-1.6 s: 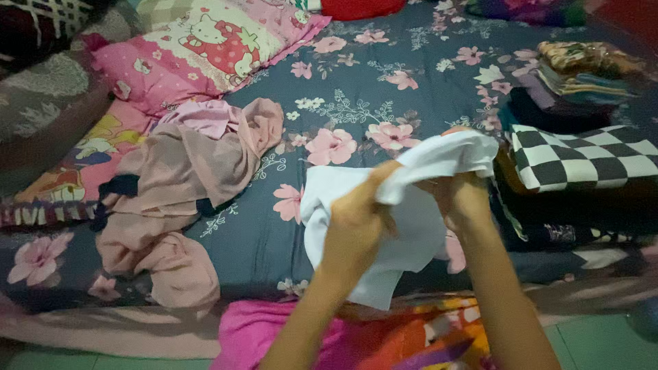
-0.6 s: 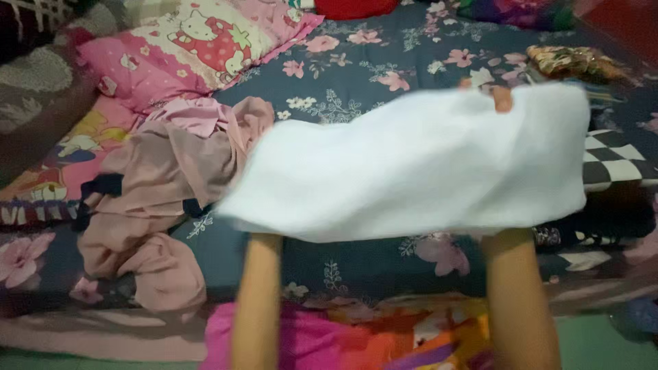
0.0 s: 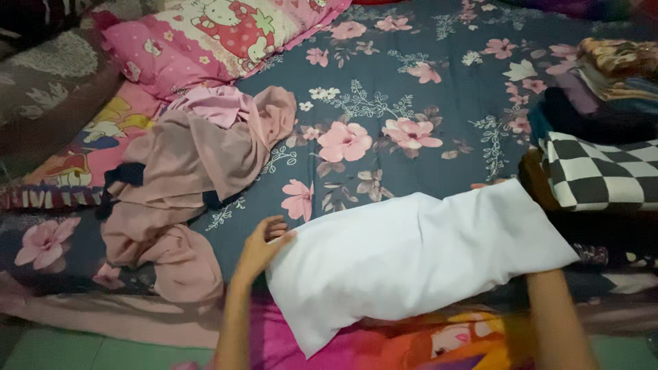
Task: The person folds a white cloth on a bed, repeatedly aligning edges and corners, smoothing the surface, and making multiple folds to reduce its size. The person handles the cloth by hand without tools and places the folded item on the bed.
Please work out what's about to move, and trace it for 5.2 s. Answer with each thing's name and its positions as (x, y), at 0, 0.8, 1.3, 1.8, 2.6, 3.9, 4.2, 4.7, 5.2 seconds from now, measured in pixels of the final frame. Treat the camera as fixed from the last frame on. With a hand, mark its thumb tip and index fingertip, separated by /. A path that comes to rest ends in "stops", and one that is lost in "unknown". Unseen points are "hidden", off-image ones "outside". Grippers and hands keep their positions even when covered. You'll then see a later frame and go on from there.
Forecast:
white cloth: (411, 257) (354, 250) (356, 252) (419, 259) (426, 266) (431, 268) (431, 268) (427, 271) (425, 270)
left hand: (289, 235)/(280, 220) (455, 227)/(446, 212) (466, 234)/(452, 220) (407, 236)/(408, 219) (292, 246)/(281, 233) (294, 280)/(290, 266) (286, 274)/(268, 251) (292, 256)/(280, 249) (286, 295)/(284, 287)
right hand: (492, 229)/(481, 183) (467, 243)/(462, 215) (473, 236)/(470, 230) (580, 213)/(570, 219) (575, 217)/(576, 214) (589, 224)/(563, 227) (587, 222)/(565, 226) (585, 227)/(564, 228) (582, 230)/(567, 231)

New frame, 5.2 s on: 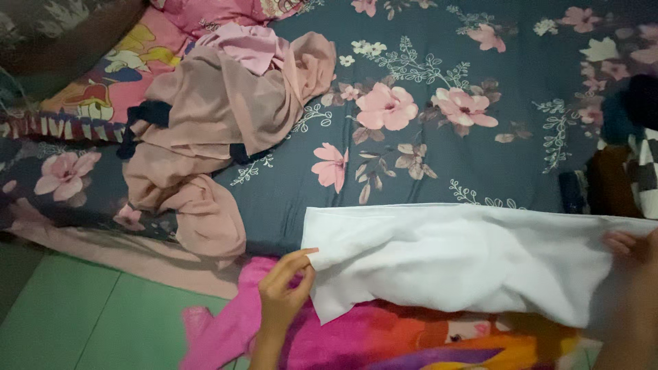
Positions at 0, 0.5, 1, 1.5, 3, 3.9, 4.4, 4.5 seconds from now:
white cloth: (463, 260) (461, 258) (460, 255) (459, 258) (396, 219) (392, 200) (397, 200) (398, 201)
left hand: (311, 266)/(310, 258) (304, 241)/(312, 226) (317, 212)/(313, 204) (318, 216)/(310, 211) (258, 139)/(257, 144) (267, 148)/(263, 154) (269, 163)/(262, 174) (274, 161)/(266, 170)
right hand: (650, 241)/(627, 239) (654, 240)/(626, 235) (652, 233)/(625, 230) outside/(626, 229) (493, 134)/(492, 138) (494, 126)/(492, 127) stops

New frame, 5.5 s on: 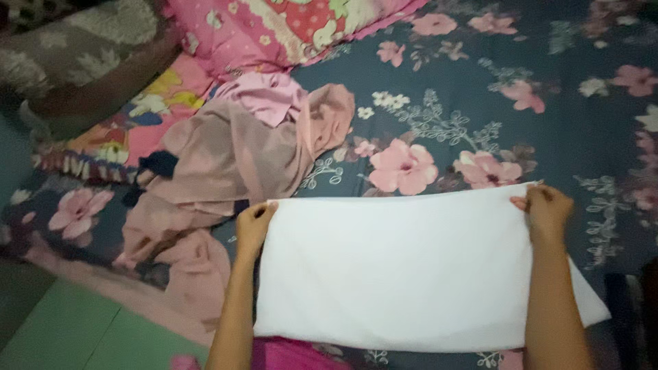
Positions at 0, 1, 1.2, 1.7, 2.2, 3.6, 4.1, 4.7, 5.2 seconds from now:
white cloth: (406, 271) (409, 267) (405, 268) (409, 268) (415, 266) (425, 274) (407, 276) (441, 312) (439, 341)
left hand: (271, 198)/(270, 203) (262, 314)/(256, 297) (266, 320)/(255, 301) (263, 346)/(255, 341) (281, 351)/(274, 343) (277, 240)/(260, 226) (288, 221)/(279, 216) (252, 241)/(257, 233) (209, 292)/(212, 275)
right hand: (530, 192)/(524, 191) (524, 188)/(521, 189) (524, 189)/(523, 189) (524, 189)/(523, 190) (528, 185)/(527, 189) (534, 189)/(532, 188) (585, 190)/(576, 200) outside outside

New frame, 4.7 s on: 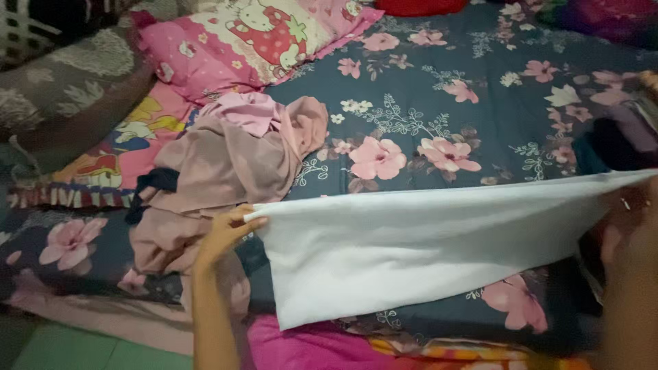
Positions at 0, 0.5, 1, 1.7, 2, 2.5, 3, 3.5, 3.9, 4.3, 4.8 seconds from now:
white cloth: (432, 247) (435, 262) (433, 267) (435, 268) (433, 267) (436, 257) (445, 241) (421, 161) (392, 112) (383, 225) (387, 225)
left hand: (263, 223)/(265, 218) (245, 254)/(247, 238) (276, 269)/(275, 265) (285, 267)/(286, 257) (287, 258)/(285, 245) (271, 238)/(263, 234) (252, 205)/(246, 197) (230, 122)/(229, 121) (189, 114)/(183, 112) (236, 265)/(231, 257) (245, 274)/(243, 267)
right hand: (633, 198)/(630, 185) (654, 202)/(640, 193) (611, 223)/(595, 217) (611, 222)/(596, 214) (610, 217)/(597, 213) (632, 206)/(621, 200) (657, 185)/(648, 180) (626, 83)/(621, 80) (621, 123)/(613, 119) (530, 262)/(524, 256) (541, 280)/(539, 272)

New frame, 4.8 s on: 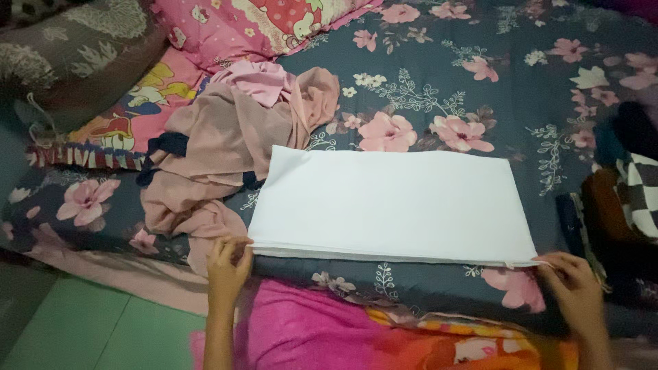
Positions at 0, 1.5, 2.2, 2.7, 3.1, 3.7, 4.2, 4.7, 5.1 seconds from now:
white cloth: (391, 206) (389, 206) (407, 200) (410, 281) (431, 208) (413, 268) (393, 213) (402, 214) (400, 214)
left hand: (248, 247)/(246, 241) (248, 244)/(237, 251) (240, 222)/(239, 231) (167, 198)/(181, 202) (190, 173)/(197, 181) (252, 196)/(245, 183) (286, 161)/(282, 153) (280, 196)/(260, 205) (269, 226)/(260, 242)
right hand: (543, 267)/(542, 259) (529, 255)/(527, 265) (589, 219)/(575, 214) outside outside (597, 217)/(600, 199) (507, 164)/(503, 159) (521, 206)/(534, 218) (539, 230)/(544, 241)

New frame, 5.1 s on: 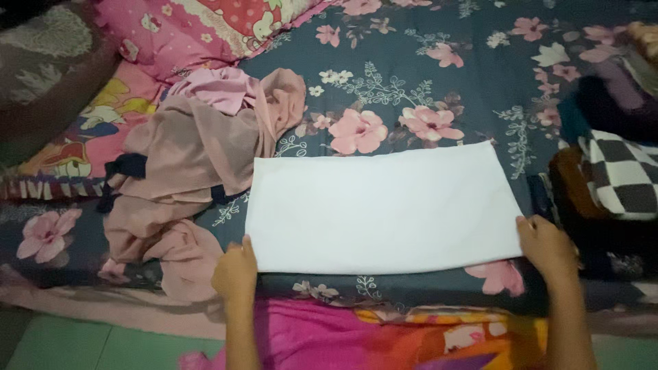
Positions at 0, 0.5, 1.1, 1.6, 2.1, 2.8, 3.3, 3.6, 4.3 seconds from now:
white cloth: (380, 213) (378, 214) (375, 211) (375, 212) (365, 213) (368, 207) stops
left hand: (246, 237)/(239, 254) (243, 252)/(234, 264) (243, 261)/(236, 266) (274, 250)/(253, 239) (498, 250)/(510, 234) (494, 254)/(510, 244) (496, 257)/(504, 246) (507, 255)/(510, 242) (505, 259)/(505, 248)
right hand: (520, 218)/(527, 228) (517, 249)/(540, 241) (522, 255)/(531, 247) (512, 257)/(517, 247) (508, 262)/(515, 248) (508, 259)/(530, 244) (499, 262)/(516, 247) (496, 265)/(523, 247) (497, 269)/(513, 253)

